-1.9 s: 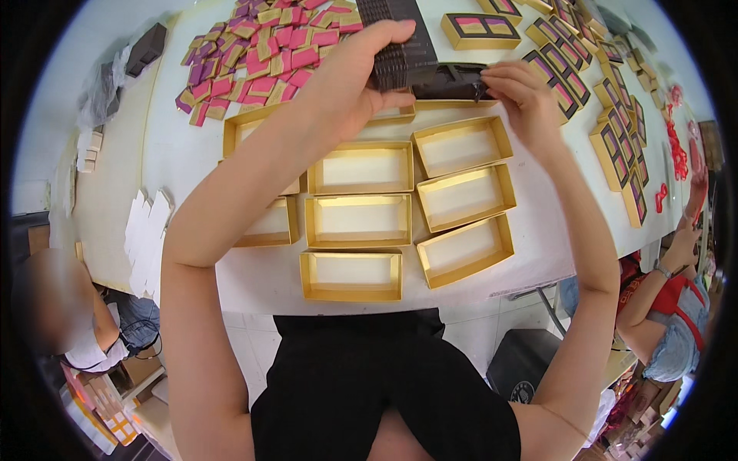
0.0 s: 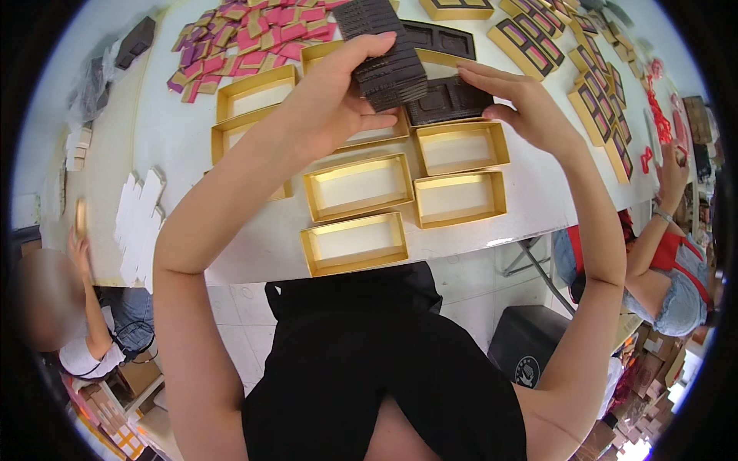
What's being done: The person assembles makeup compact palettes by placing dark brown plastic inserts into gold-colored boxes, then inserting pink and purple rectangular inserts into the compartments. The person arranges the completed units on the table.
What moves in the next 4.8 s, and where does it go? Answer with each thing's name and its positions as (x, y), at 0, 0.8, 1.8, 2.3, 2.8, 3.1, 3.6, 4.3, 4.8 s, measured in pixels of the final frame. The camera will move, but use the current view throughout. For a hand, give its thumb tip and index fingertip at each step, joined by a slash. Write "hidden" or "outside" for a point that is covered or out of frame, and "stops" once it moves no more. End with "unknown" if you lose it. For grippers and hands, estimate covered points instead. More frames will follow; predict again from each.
stack of dark brown inserts: (381, 52) (377, 48) (421, 102) (415, 90) (441, 106) (397, 87) (404, 90) (414, 88) (464, 315)
dark brown plastic insert: (450, 100) (448, 105) (472, 106) stops
dark brown plastic insert: hidden hidden (465, 152) (464, 140) (473, 149) (466, 145) (455, 142) (461, 121) (460, 124)
gold box: (444, 71) (448, 121) (450, 89) stops
gold box: (461, 148) (461, 148) (456, 168) (458, 159) (457, 168) (460, 166) (446, 158) (455, 139) (454, 136)
gold box: (460, 198) (460, 198) (460, 198) (460, 198) (460, 198) (460, 198) (460, 198) (460, 198) (468, 232)
left hand: (391, 39)/(402, 53) (387, 33)/(395, 42) (440, 94)/(444, 94) (428, 73)/(435, 81) (449, 87)/(455, 92) (407, 63)/(423, 65) (413, 63)/(420, 66) (417, 63)/(425, 68) (426, 316)/(460, 270)
right hand: (488, 108)/(465, 73) (476, 92)/(466, 78) (487, 183)/(471, 152) (505, 141)/(500, 133) (510, 121)/(502, 112) (516, 144)/(513, 106) (474, 174)/(474, 123) (488, 141)/(477, 115) (483, 158)/(484, 106)

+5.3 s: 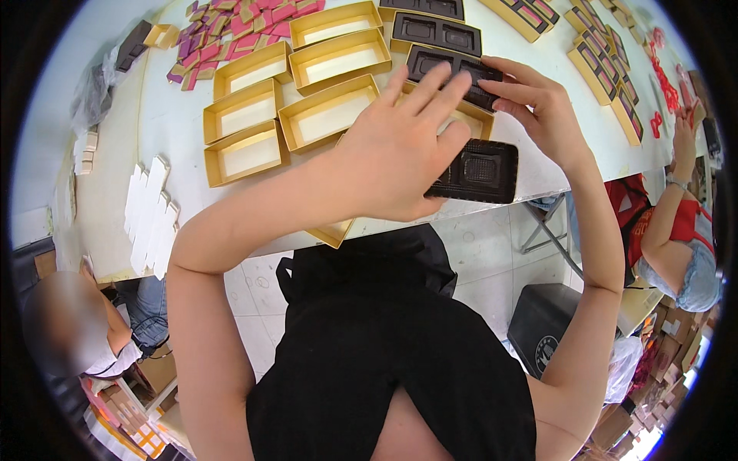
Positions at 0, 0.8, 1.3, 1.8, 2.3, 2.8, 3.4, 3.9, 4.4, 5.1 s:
stack of dark brown inserts: (473, 171) (459, 166) (463, 50) (512, 119) (482, 54) (394, 46) (411, 42) (412, 66) (403, 59) (401, 66)
dark brown plastic insert: (454, 76) (440, 66) (448, 55) (457, 43) stops
dark brown plastic insert: hidden hidden hidden hidden (526, 133) (510, 121) (537, 61) (539, 99) (511, 108) (466, 110)
gold box: (452, 88) (437, 76) (445, 68) (453, 59) stops
gold box: (466, 119) (457, 117) (465, 98) (475, 75) (475, 75) (475, 75) (489, 81) (492, 147) (492, 147) (466, 127)
left hand: (434, 183)/(455, 129) (422, 174)/(430, 124) (482, 78)/(445, 59) (503, 176)/(471, 118) (495, 83)/(489, 71) outside/(404, 6) (400, 8)/(427, 27) (401, 35)/(430, 51) (382, 21)/(418, 40) (389, 34)/(427, 57)
right hand: (499, 105)/(481, 83) (481, 92)/(473, 80) (476, 104)/(485, 18) (504, 179)/(495, 129) (528, 178)/(531, 112) (534, 154)/(533, 100) (560, 84)/(551, 43) (573, 132)/(557, 75) (539, 140)/(525, 89) (501, 128)/(483, 97)

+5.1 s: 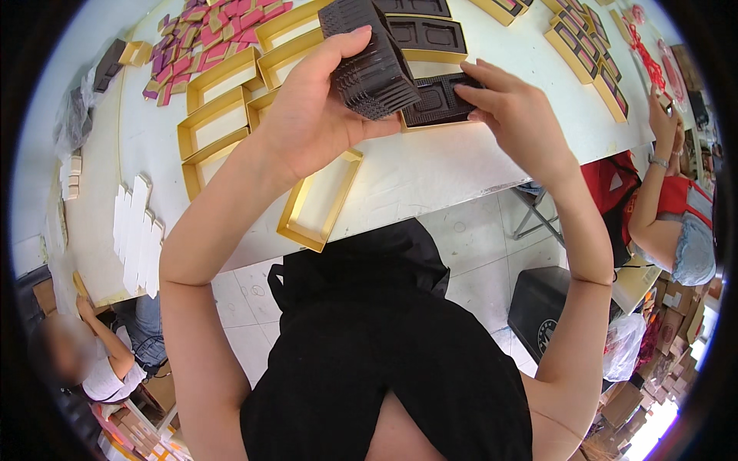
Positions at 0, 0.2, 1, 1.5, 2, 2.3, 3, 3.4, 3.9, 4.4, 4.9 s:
stack of dark brown inserts: (369, 60) (367, 62) (367, 59) (178, 163) (334, 269) (338, 264) (341, 268) (209, 209) (160, 141) (204, 109) (211, 109)
dark brown plastic insert: (442, 99) (438, 98) (431, 97) (421, 106) stops
dark brown plastic insert: hidden hidden hidden (396, 50) (325, 197) (313, 191) (319, 188) (313, 189) stops
dark brown plastic insert: hidden hidden hidden hidden hidden hidden hidden hidden (285, 109) (279, 112) (294, 96)
gold box: (443, 116) (438, 114) (431, 113) (405, 120) stops
gold box: (263, 109) (263, 109) (263, 109) (263, 109) (263, 109) (263, 109) (263, 109) (263, 109) (263, 109) (289, 120) (304, 106)
left hand: (353, 29)/(395, 48) (353, 29)/(394, 45) (355, 31)/(391, 45) (216, 194)/(221, 120) (357, 298)/(310, 242) (343, 284)/(306, 236) (333, 284)/(311, 247) (274, 266)/(224, 178) (127, 138)/(167, 105) (187, 99)/(220, 79) (194, 102)/(224, 80)
right hand: (480, 114)/(458, 84) (476, 110)/(456, 86) (465, 124)/(450, 93) (377, 94)/(365, 15) (372, 182)/(310, 171) (358, 188)/(305, 179) (383, 190)/(355, 174) (326, 251)/(286, 157) (369, 78)/(304, 49) (336, 103)/(292, 68) (346, 92)/(340, 75)

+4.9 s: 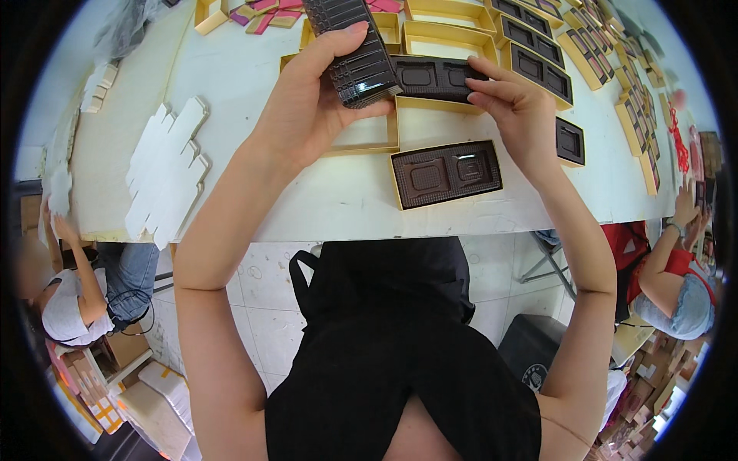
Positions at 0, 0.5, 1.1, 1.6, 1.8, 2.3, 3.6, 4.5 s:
stack of dark brown inserts: (353, 48) (374, 26) outside outside outside outside outside outside
dark brown plastic insert: (438, 80) (451, 107) stops
dark brown plastic insert: hidden hidden outside (446, 43) (442, 44) (443, 51) stops
gold box: (438, 93) (448, 109) stops
gold box: (447, 41) (447, 41) (447, 41) (447, 60) (442, 59) stops
gold box: (449, 14) (449, 14) (449, 14) (449, 14) (449, 14) hidden (446, 31) (443, 27)
left hand: (349, 29)/(373, 29) (396, 34)/(382, 27) outside outside outside outside outside outside
right hand: (472, 98)/(471, 80) (456, 65)/(451, 30) (527, 25)/outside (477, 53)/(467, 38) (470, 55)/(463, 42) outside (475, 28)/outside (479, 16)/(460, 11)

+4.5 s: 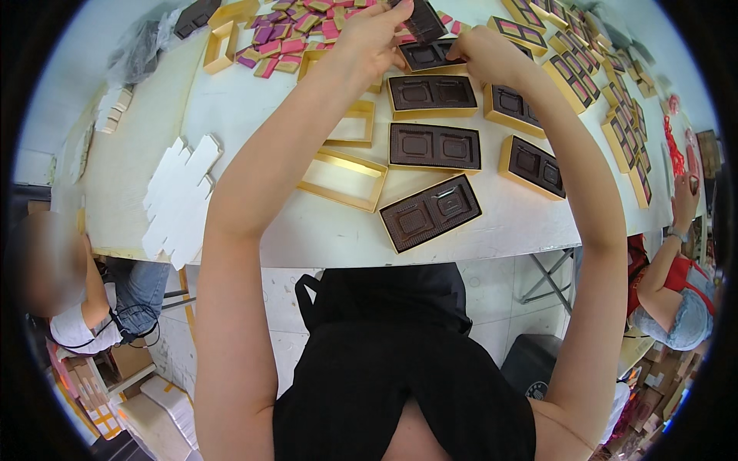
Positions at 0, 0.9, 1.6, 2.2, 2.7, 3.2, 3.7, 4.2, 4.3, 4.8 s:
stack of dark brown inserts: (421, 18) (284, 46) (285, 48) (288, 51) (283, 47) hidden hidden hidden hidden hidden
dark brown plastic insert: (432, 54) (448, 52) stops
dark brown plastic insert: hidden (347, 60) (344, 58) (352, 61) (347, 62) (341, 66) (332, 72) stops
dark brown plastic insert: hidden hidden hidden hidden hidden (323, 56) (324, 108) (326, 107) (326, 107) (347, 109)
gold box: (314, 66) (352, 78) (350, 75) (355, 76) (351, 76) (335, 79) stops
left hand: (402, 3)/(405, 8) (274, 27)/(289, 34) (271, 39)/(287, 44) (271, 39)/(287, 45) (274, 38)/(288, 42) (276, 81)/(272, 65) (315, 130)/(311, 93) (315, 132)/(308, 96) (314, 134)/(303, 95) (352, 197)/(349, 93)
right hand: (467, 54)/(450, 50) (378, 68)/(362, 41) (363, 67)/(353, 41) (393, 55)/(364, 51) (389, 59)/(387, 60) (345, 78)/(327, 48) (350, 121)/(321, 77) (369, 107)/(361, 89) (366, 108)/(368, 95) (376, 85)/(367, 53)

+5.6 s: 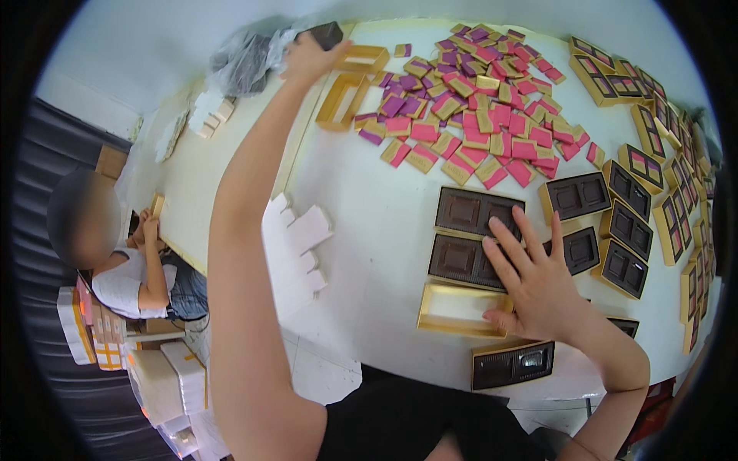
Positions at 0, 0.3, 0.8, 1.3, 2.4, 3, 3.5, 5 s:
stack of dark brown inserts: (322, 37) (323, 37) (400, 82) (373, 175) (333, 184) stops
dark brown plastic insert: hidden hidden hidden (438, 194) (454, 319) (458, 311) (463, 315) (463, 315)
pink and gold rectangular insert: hidden hidden hidden hidden hidden hidden (518, 136) (617, 207)
left hand: (355, 49)/(309, 37) (339, 39)/(307, 25) (406, 130)/(438, 63) (386, 209)/(402, 168) (456, 322)/(472, 247) (449, 312)/(473, 256) (495, 294)/(526, 220) (583, 270)/(600, 205)
right hand: (486, 315)/(492, 244) (489, 324)/(489, 256) (479, 167)/(475, 134) (481, 183)/(470, 181) (474, 317)/(456, 287) (506, 317)/(492, 309) (526, 148)/(510, 119) (591, 157)/(591, 136)

